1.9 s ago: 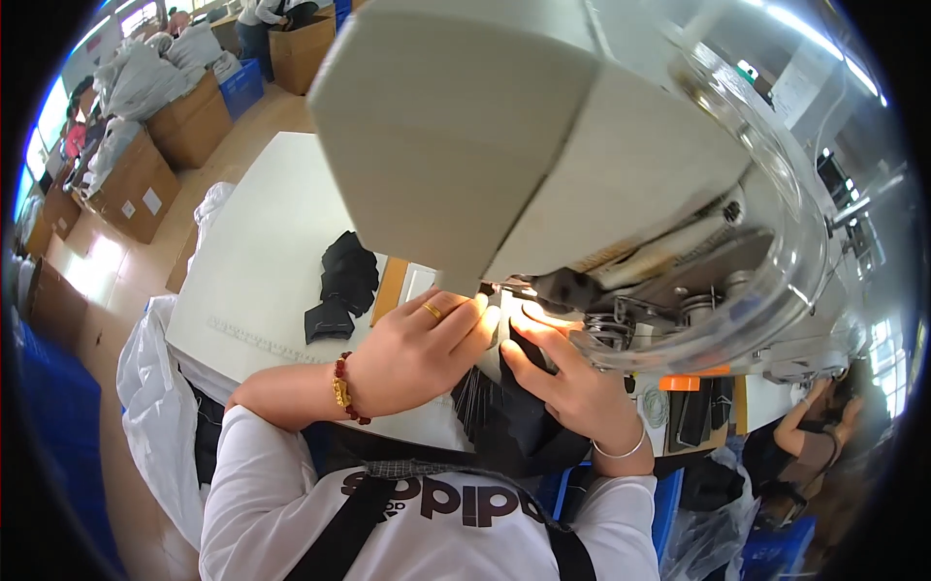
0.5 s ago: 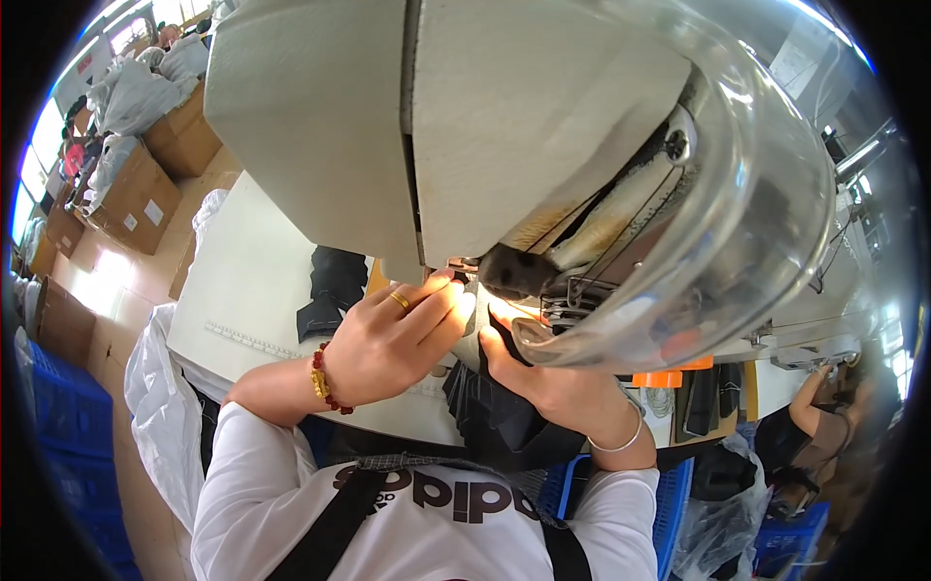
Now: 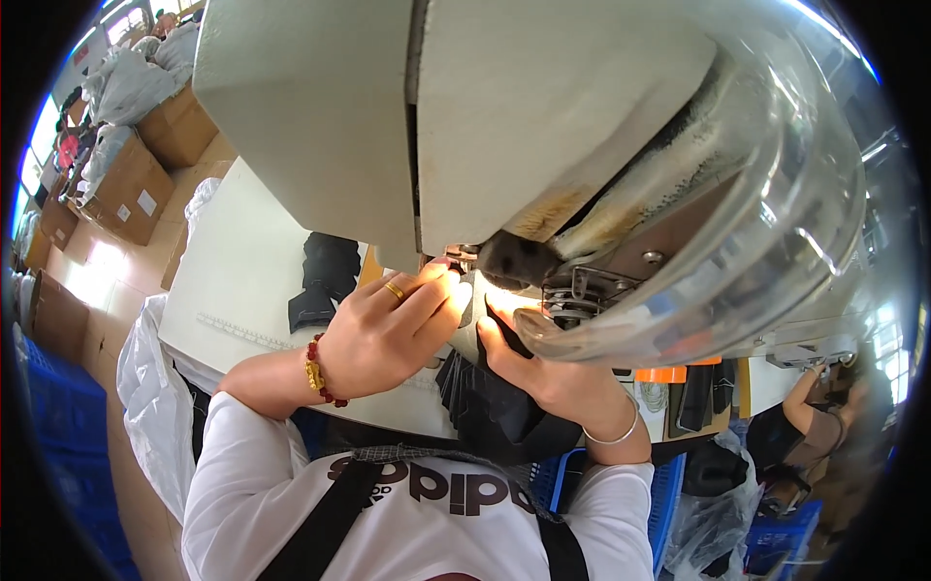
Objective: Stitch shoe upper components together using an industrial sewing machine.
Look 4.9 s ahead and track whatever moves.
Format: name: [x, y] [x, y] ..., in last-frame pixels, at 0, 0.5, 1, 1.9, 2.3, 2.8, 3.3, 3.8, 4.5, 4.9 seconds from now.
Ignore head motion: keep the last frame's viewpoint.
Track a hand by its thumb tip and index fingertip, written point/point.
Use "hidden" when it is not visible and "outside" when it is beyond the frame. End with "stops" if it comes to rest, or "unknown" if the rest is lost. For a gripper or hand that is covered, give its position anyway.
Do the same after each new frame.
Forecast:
black stitched shoe upper: [482, 325] [478, 324] [472, 313] [480, 311] [474, 298] [470, 287] [471, 283] [326, 241] [243, 217] [239, 218]
long black shoe side panel: hidden hidden hidden hidden hidden hidden hidden [530, 323] [545, 294] [549, 295]
left hand: [425, 326]/[449, 300] [433, 323]/[442, 299] [416, 315]/[437, 293] [417, 317]/[433, 302] [424, 294]/[450, 278] [428, 285]/[441, 273] [416, 279]/[429, 265] [468, 136]/[485, 123] [202, 255]/[201, 241] [299, 295]/[296, 285]
right hand: [512, 345]/[488, 327] [508, 352]/[486, 333] [517, 342]/[494, 324] [508, 360]/[494, 350] [513, 350]/[490, 335] [515, 325]/[500, 311] [517, 337]/[498, 326] [549, 315]/[558, 308] [573, 298]/[576, 270] [593, 305]/[582, 263]

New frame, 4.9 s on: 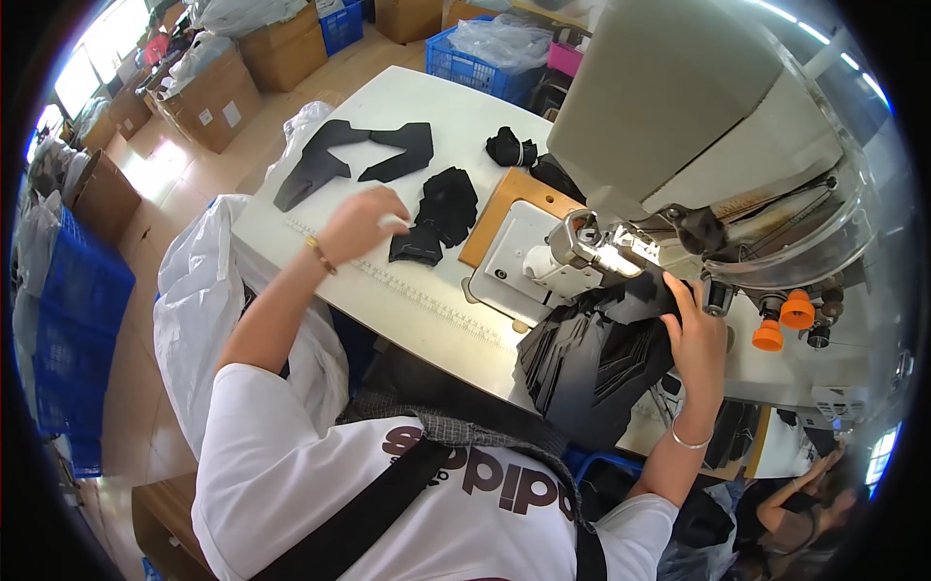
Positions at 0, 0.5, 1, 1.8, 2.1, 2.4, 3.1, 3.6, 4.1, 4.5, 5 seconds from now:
long black shoe side panel: [637, 298] [670, 335] [601, 323] [591, 330] [593, 333] [588, 330] [600, 331] [602, 333] [611, 320] [602, 332] [604, 333]
small black fabric patch: [415, 247] [431, 251] [424, 242] [588, 262] [592, 264] [585, 267] [586, 269] [592, 269] [589, 260] [588, 255] [585, 269]
left hand: [403, 230]/[402, 220] [411, 254]/[412, 252] [419, 230]/[419, 231] [553, 287]/[576, 271] [553, 287]/[580, 274] [548, 286]/[576, 268] [551, 304]/[578, 283] [555, 305]/[588, 278] [560, 307]/[577, 285] [556, 298]/[586, 274] [553, 305]/[576, 283]
right hand: [670, 318]/[673, 277] [680, 392]/[688, 339] [645, 372]/[629, 324] [607, 334]/[597, 302] [607, 332]/[603, 298] [598, 332]/[590, 303] [612, 348]/[601, 321] [603, 346]/[594, 319] [643, 346]/[617, 302] [631, 352]/[616, 309] [619, 336]/[608, 310]

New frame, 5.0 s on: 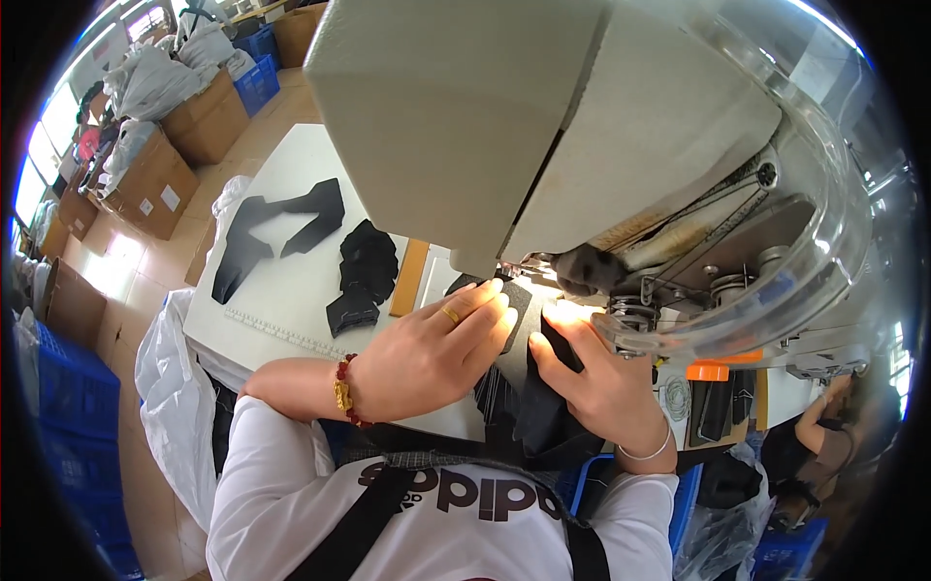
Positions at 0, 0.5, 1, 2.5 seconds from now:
long black shoe side panel: [540, 363] [538, 357] [532, 358] [524, 351]
left hand: [479, 348]/[495, 321] [474, 348]/[496, 321] [470, 344]/[490, 311] [457, 327]/[491, 292]
right hand: [558, 361]/[535, 341] [559, 368]/[538, 344] [559, 370]/[536, 342] [562, 340]/[521, 317]

